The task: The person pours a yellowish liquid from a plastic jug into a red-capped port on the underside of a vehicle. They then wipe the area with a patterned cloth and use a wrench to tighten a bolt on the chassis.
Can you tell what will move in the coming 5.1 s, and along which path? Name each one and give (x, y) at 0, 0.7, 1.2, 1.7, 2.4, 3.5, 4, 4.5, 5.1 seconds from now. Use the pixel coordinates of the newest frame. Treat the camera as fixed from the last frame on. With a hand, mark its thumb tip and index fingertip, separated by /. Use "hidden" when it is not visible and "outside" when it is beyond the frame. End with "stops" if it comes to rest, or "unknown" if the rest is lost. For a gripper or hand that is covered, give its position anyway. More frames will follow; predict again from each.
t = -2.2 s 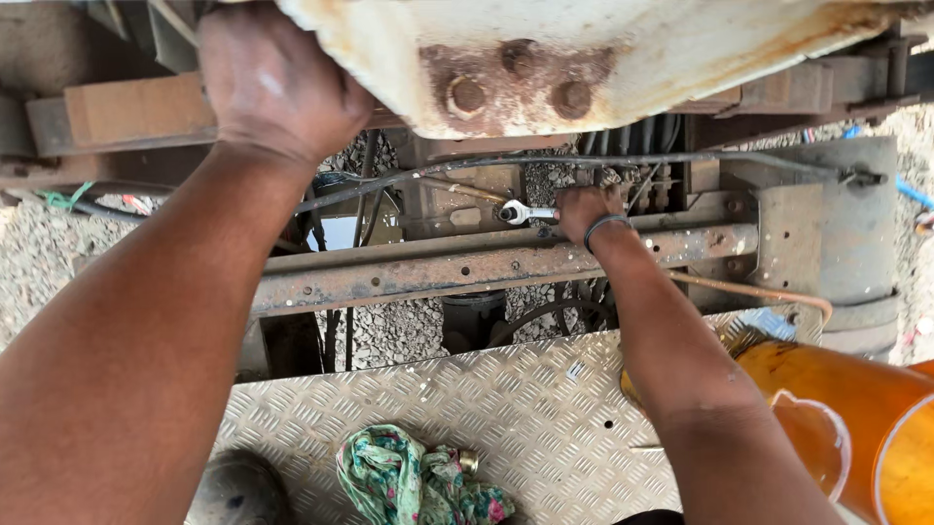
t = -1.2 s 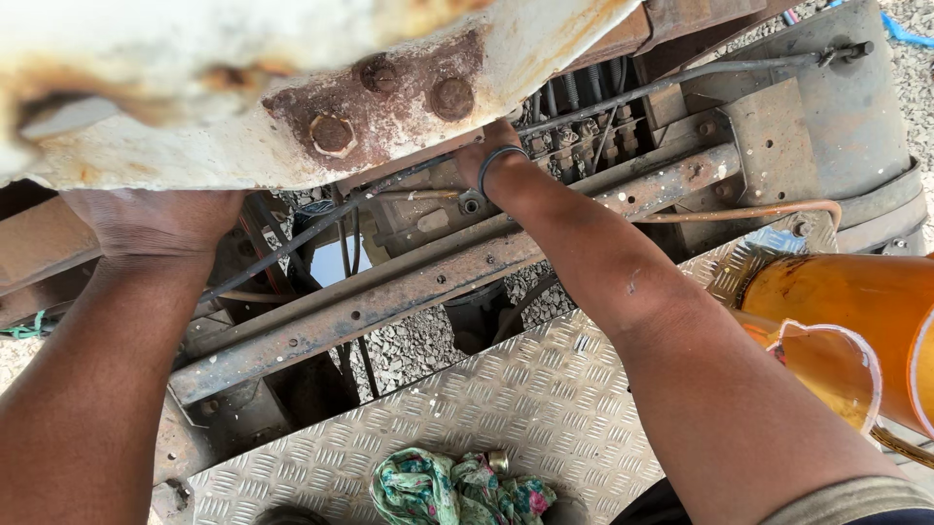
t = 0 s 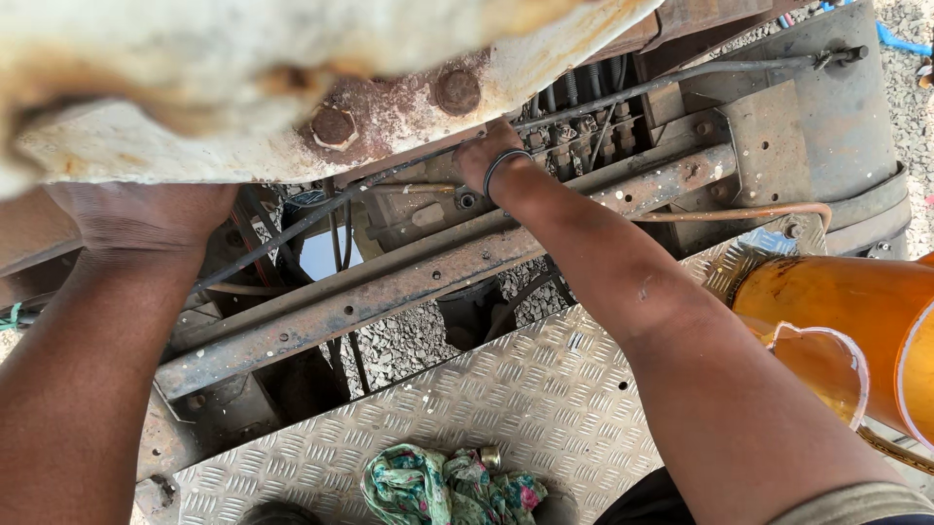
steel combination wrench: (507, 197) (502, 196) hidden hidden hidden hidden (492, 179) (507, 188) (507, 216)
left hand: (216, 130)/(157, 88) (206, 110)/(163, 79) (220, 110)/(187, 89) (236, 107)/(197, 85) (255, 115)/(225, 90) (235, 124)/(210, 97) (232, 124)/(194, 86) (228, 123)/(152, 51) (225, 123)/(139, 44)
right hand: (473, 162)/(466, 159) (520, 197)/(521, 199) (498, 207)/(493, 198) (488, 227)/(498, 222) (492, 251)/(501, 242) (354, 177)/(354, 160) (505, 146)/(524, 143) (531, 166)/(542, 166) (530, 221)/(540, 215)

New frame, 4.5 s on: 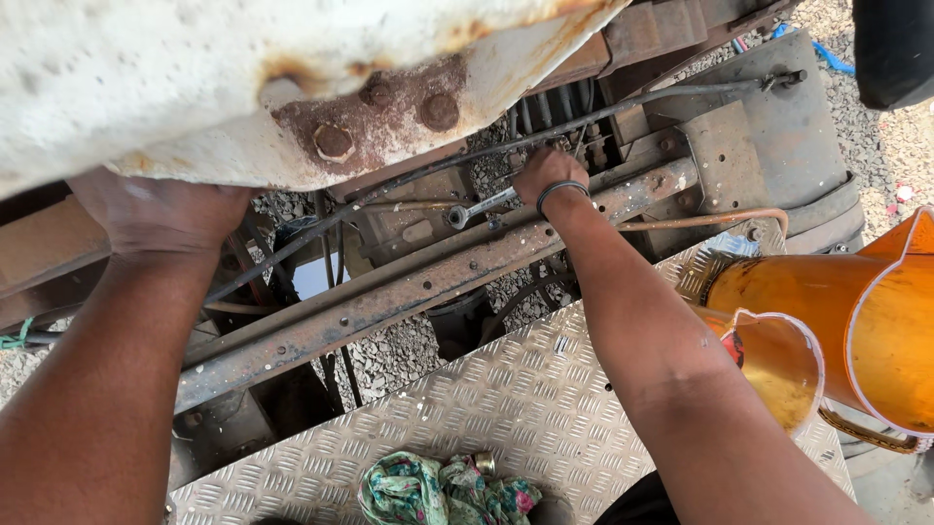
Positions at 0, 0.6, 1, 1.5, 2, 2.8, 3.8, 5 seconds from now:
steel combination wrench: (504, 197) (506, 223) (503, 228) (485, 240) (480, 240) (469, 237) (434, 234) (452, 190)
left hand: (249, 134)/(181, 69) (246, 135)/(169, 63) (239, 137)/(174, 66) (234, 136)/(182, 84) (240, 137)/(193, 91) (219, 135)/(205, 124) (226, 118)/(173, 90) (261, 145)/(225, 135)
right hand: (526, 175)/(536, 175) (528, 226)/(536, 221) (524, 233)/(533, 226) (502, 261)/(513, 261) (495, 254)/(491, 227) (455, 263)/(465, 264) (386, 250)/(387, 239) (438, 138)/(458, 125)

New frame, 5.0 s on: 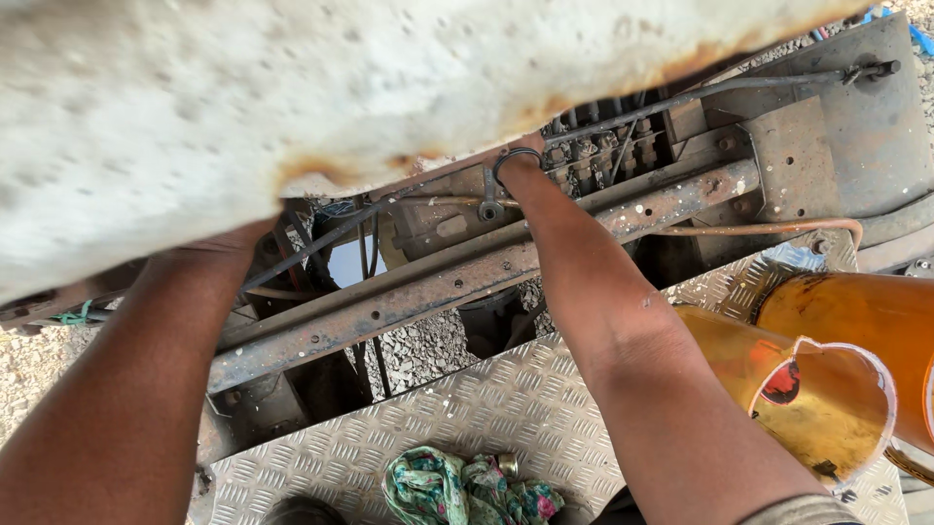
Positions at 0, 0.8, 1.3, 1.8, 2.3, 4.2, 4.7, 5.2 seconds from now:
steel combination wrench: (490, 182) (488, 217) (500, 191) (497, 199) (493, 205) (398, 498) (416, 481) (416, 481)
left hand: (308, 135)/(274, 124) (292, 113)/(256, 93) (291, 110)/(255, 83) (292, 115)/(258, 82) (286, 116)/(251, 77) unknown
right hand: (480, 129)/(501, 116) (503, 166)/(515, 152) (511, 158)/(521, 141) (502, 154)/(507, 135) (500, 169)/(501, 147) (422, 483)/(424, 468) (483, 467)/(489, 462) (498, 480)/(491, 456)

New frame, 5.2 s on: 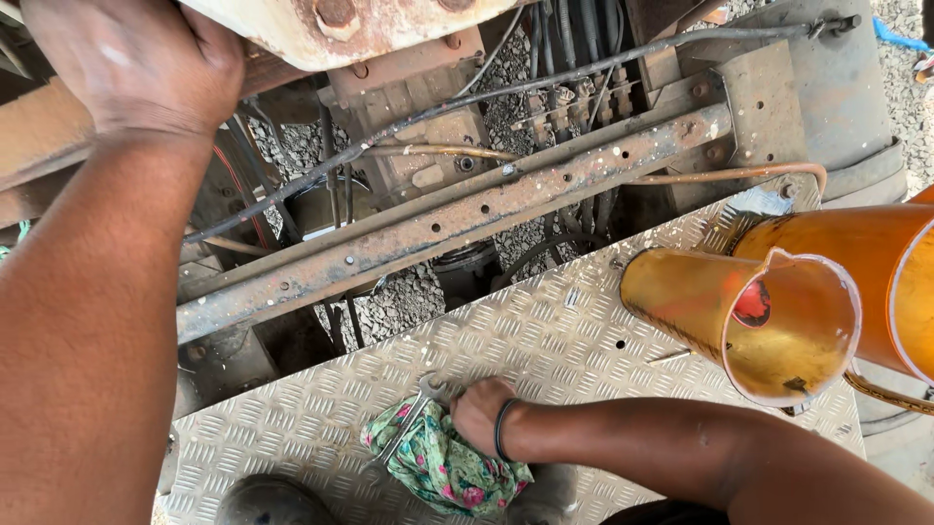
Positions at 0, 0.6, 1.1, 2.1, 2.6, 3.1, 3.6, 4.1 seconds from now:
small metal cap: hidden (446, 149) (442, 165) stops
left hand: (170, 11)/outside (176, 11)/(157, 13) (197, 15)/(192, 29) (191, 16)/(190, 27) (176, 14)/(184, 26) (180, 12)/(185, 30) (185, 13)/(189, 28) (188, 14)/(190, 30)
right hand: (478, 426)/(470, 405) (452, 182)/(458, 162) (460, 179)/(457, 153) (447, 186)/(462, 162) (447, 184)/(462, 159) (442, 176)/(474, 164) (445, 174)/(453, 160) (448, 182)/(470, 165)

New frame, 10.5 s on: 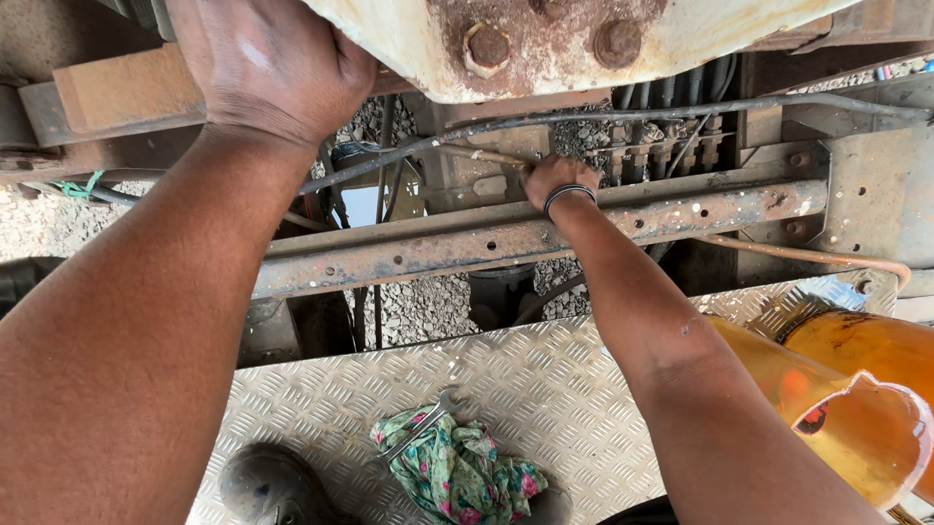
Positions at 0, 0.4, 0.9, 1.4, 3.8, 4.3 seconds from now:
small metal cap: (527, 174) hidden hidden hidden hidden (507, 206)
right hand: (517, 169)/(551, 173) (516, 171)/(545, 179) (520, 173)/(547, 175) (519, 178)/(545, 175) (520, 162)/(547, 156) (486, 405)/(489, 365)

